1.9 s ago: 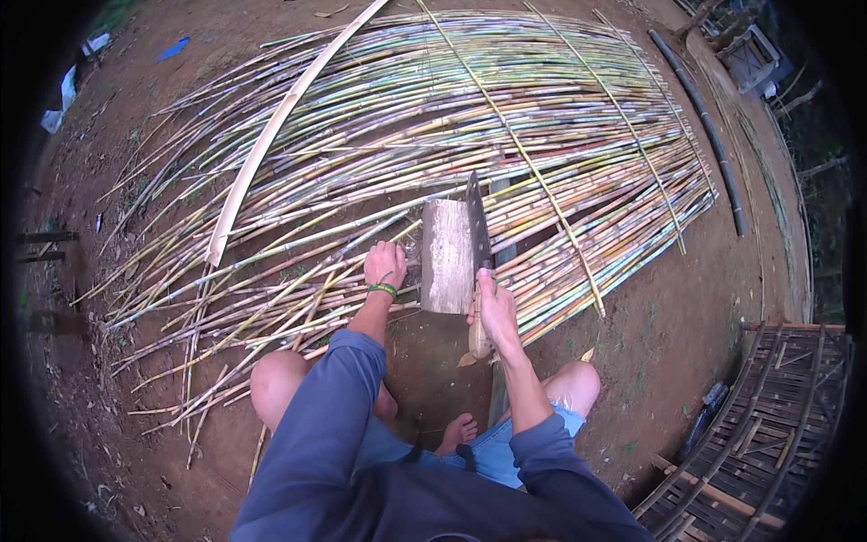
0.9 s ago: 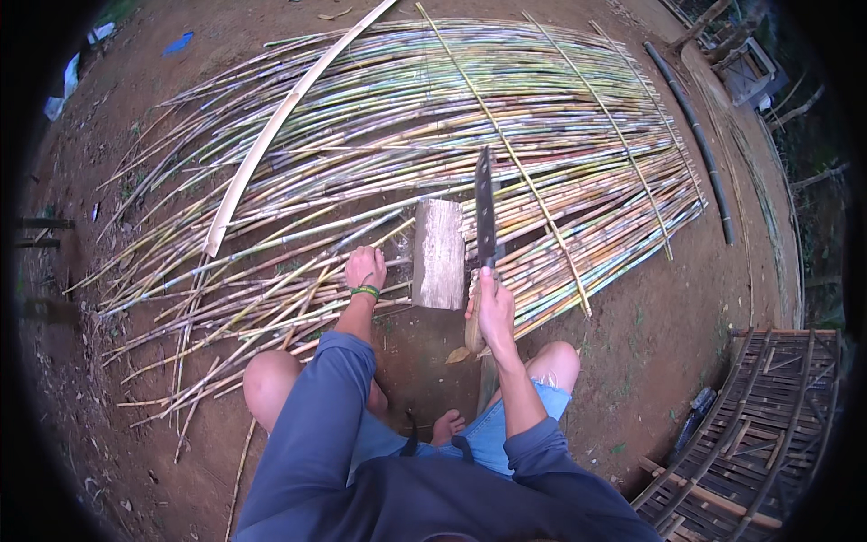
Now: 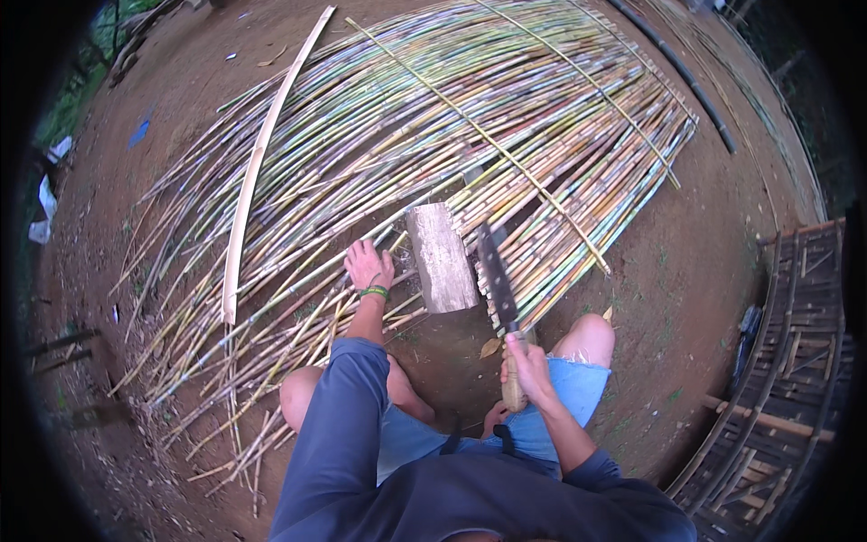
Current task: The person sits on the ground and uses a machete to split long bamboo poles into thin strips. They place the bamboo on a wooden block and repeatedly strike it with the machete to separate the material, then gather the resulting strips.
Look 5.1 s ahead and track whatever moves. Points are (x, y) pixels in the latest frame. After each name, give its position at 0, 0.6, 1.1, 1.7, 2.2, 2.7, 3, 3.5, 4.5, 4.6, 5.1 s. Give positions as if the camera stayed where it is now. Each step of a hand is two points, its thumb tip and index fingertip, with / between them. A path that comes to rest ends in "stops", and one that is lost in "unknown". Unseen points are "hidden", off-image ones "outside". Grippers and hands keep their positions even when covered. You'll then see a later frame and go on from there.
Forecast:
machete with wooden handle: (503, 305) (562, 312) (487, 270) (481, 288) (543, 249) (605, 324) (592, 326) (592, 326) (592, 326) (592, 326) hidden
left hand: (385, 252)/(371, 242) (411, 223)/(410, 204) (436, 311)/(420, 300) (437, 310)/(421, 301) (438, 308)/(421, 300) (441, 270)/(416, 265) (443, 270)/(416, 264) (447, 253)/(417, 232) (390, 197)/(388, 192) (389, 190)/(388, 187) (387, 216)/(388, 204)
right hand: (511, 335)/(505, 357) (554, 340)/(541, 350) (494, 300)/(492, 320) (485, 303)/(491, 325) (541, 289)/(529, 302) (581, 324)/(583, 344) (565, 294)/(552, 289) (545, 285)/(540, 276) (553, 284)/(549, 269) (556, 276)/(550, 262) (562, 310)/(560, 291)

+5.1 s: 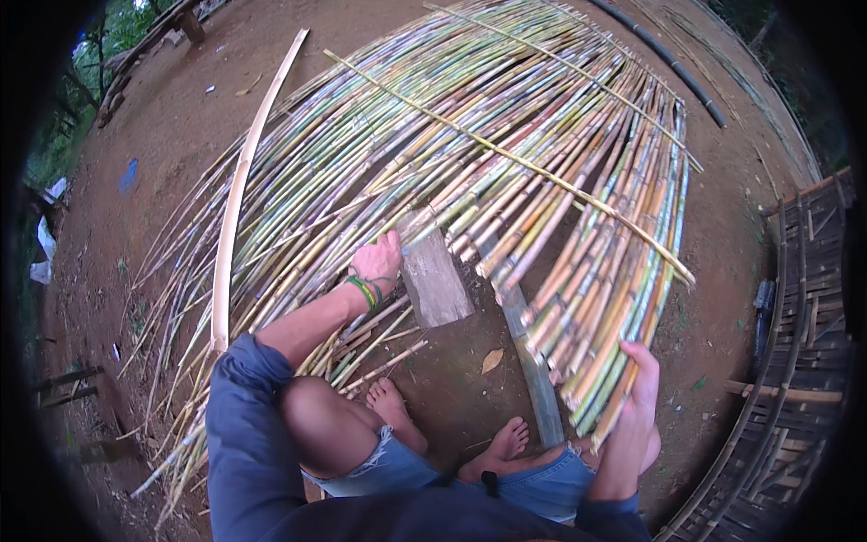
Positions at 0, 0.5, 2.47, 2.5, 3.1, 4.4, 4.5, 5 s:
machete with wooden handle: hidden hidden (641, 320) (640, 321) (681, 304) (696, 226) (699, 225) (681, 220)
panel of lashed bamboo poles: (433, 165) (438, 155) (466, 172) (465, 173) (507, 165) stops
left hand: (388, 258)/(387, 243) (398, 268)/(387, 242) (465, 253)/(457, 217) (461, 254)/(453, 219) (561, 340)/(545, 296) (513, 299)/(483, 291) (516, 299)/(495, 284) (513, 277)/(501, 246)
right hand: (625, 341)/(614, 317) (612, 349)/(595, 336) (613, 347)/(628, 353) (607, 347)/(622, 354) (679, 300)/(659, 310) (673, 252)/(658, 255) (675, 251)/(661, 255) (659, 244)/(643, 247)

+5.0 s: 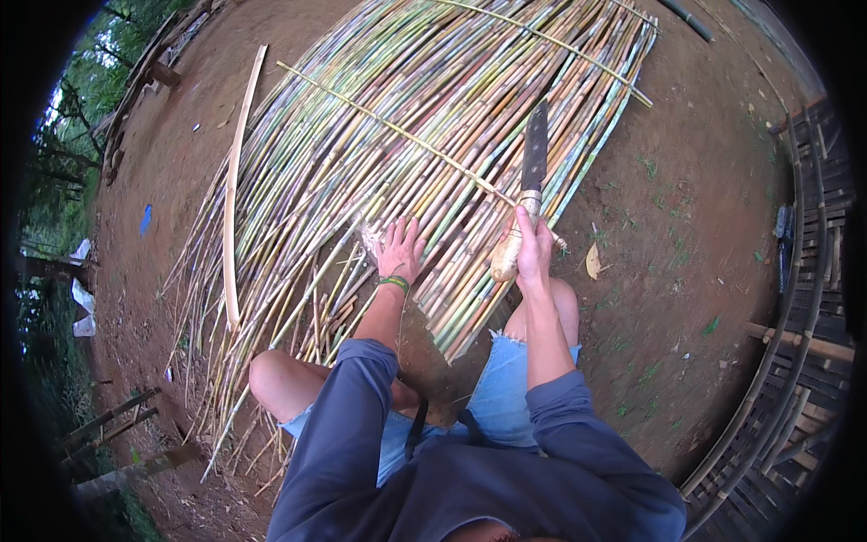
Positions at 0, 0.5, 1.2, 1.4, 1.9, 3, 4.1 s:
machete with wooden handle: (531, 186) (506, 188) (556, 221) (567, 233) (550, 209) (543, 215) (502, 247)
left hand: (425, 243)/(414, 219) (433, 245)/(418, 220) (449, 252)/(453, 228) (453, 255)/(461, 230) (452, 251)/(459, 227) (474, 277)/(467, 247) (413, 270)/(407, 243)
right hand: (523, 208)/(515, 211) (500, 211)/(491, 215) (547, 244)/(536, 244) (559, 254)/(548, 253) (542, 233)/(534, 234) (536, 237)/(530, 242) (495, 287)/(490, 272)

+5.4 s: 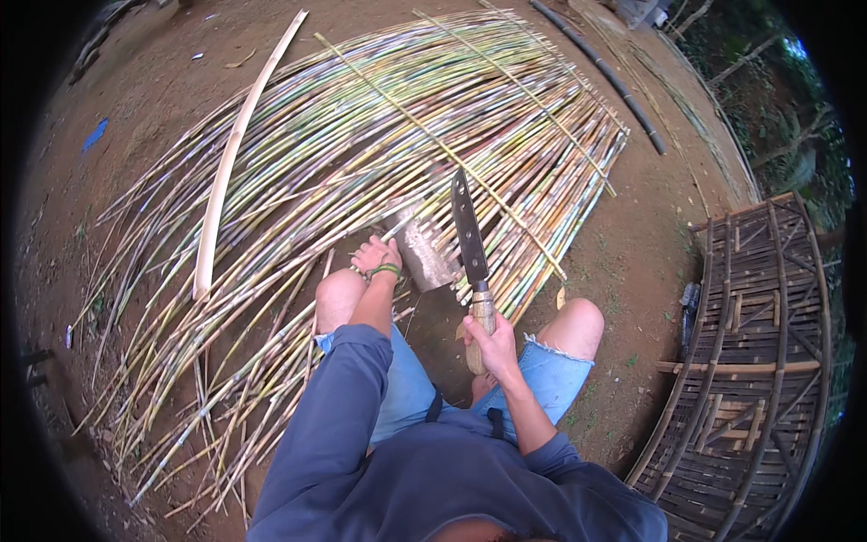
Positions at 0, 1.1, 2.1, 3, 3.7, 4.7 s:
machete with wooden handle: (474, 264) (436, 264) (452, 240) (427, 245) (431, 269) (439, 240)
left hand: (392, 241)/(374, 243) (359, 251)/(349, 253) (364, 234)/(353, 206) (377, 248)/(368, 238) (350, 256)/(343, 257) (357, 253)/(349, 254)
right hand: (465, 318)/(469, 316) (439, 285)/(443, 308) (455, 273)/(449, 296) (432, 259)/(430, 287) (435, 285)/(437, 312) (443, 269)/(442, 289)

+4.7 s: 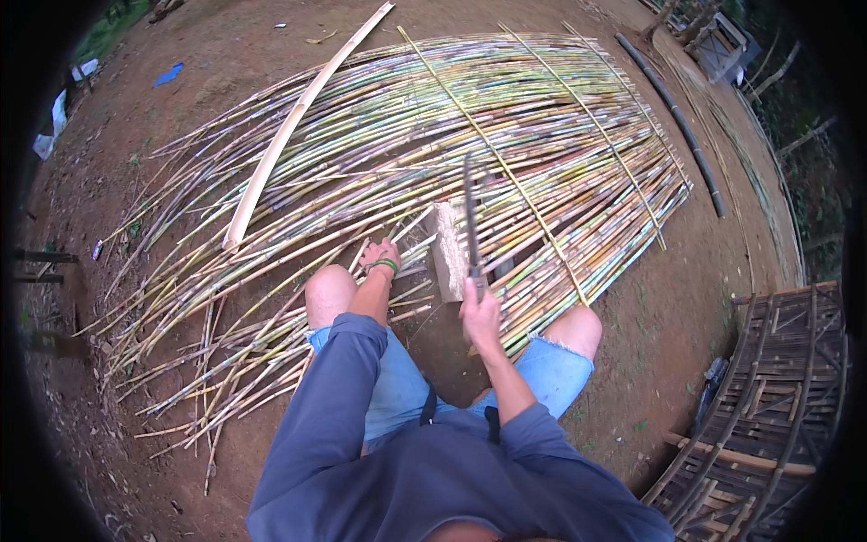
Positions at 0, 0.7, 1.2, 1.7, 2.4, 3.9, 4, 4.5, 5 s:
machete with wooden handle: (474, 251) (465, 300) (669, 335) (586, 392) hidden hidden hidden (580, 335) (580, 335)
wooden chopping block: (450, 253) (450, 253) (450, 253) (450, 253) (450, 253) (450, 253) (450, 253) (450, 253) (440, 235)
short bamboo offcut: (410, 225) (387, 201) (337, 139) hidden hidden hidden hidden hidden hidden
left hand: (394, 245)/(387, 245) (375, 222)/(366, 210) (326, 166)/(321, 148) (283, 270)/(266, 261) (330, 227)/(336, 239) (336, 248)/(342, 243) (342, 247)/(347, 251) (428, 218)/(428, 193) (418, 221)/(408, 213)
right hand: (470, 280)/(465, 300) (464, 324)/(461, 345) (638, 355)/(625, 359) (570, 396)/(571, 413) (594, 310)/(614, 319) (571, 334)/(563, 329) (565, 335)/(558, 337) (554, 327)/(559, 347) (450, 255)/(441, 269)

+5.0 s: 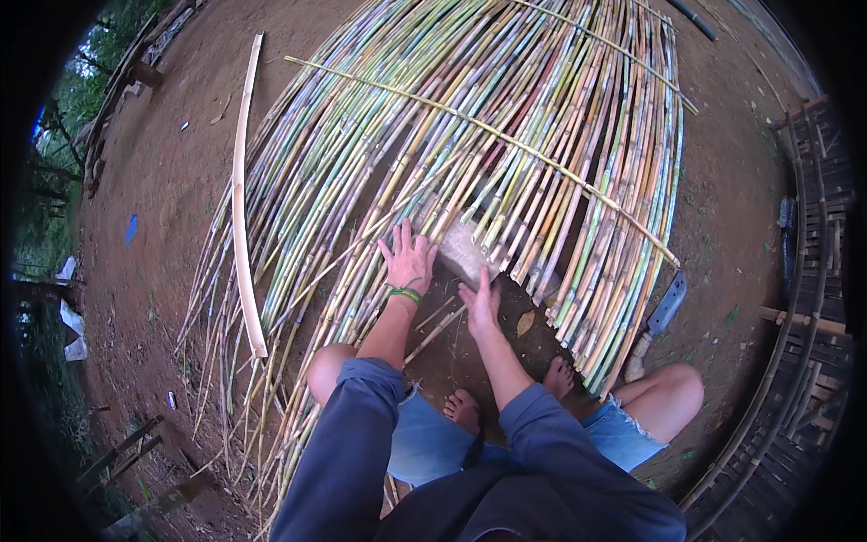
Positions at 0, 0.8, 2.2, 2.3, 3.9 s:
machete with wooden handle: (658, 320) (658, 320) (660, 323) (660, 321) (500, 287)
panel of lashed bamboo poles: (427, 146) (438, 147) (464, 149) stops
left hand: (434, 248)/(420, 244) (434, 223)/(405, 194) (430, 223)/(401, 194) (430, 223)/(401, 194) (424, 226)/(394, 205)
right hand: (488, 265)/(488, 273) (482, 275)/(482, 291) (634, 347)/(648, 352) (634, 343)/(649, 349) (506, 333)/(512, 328)

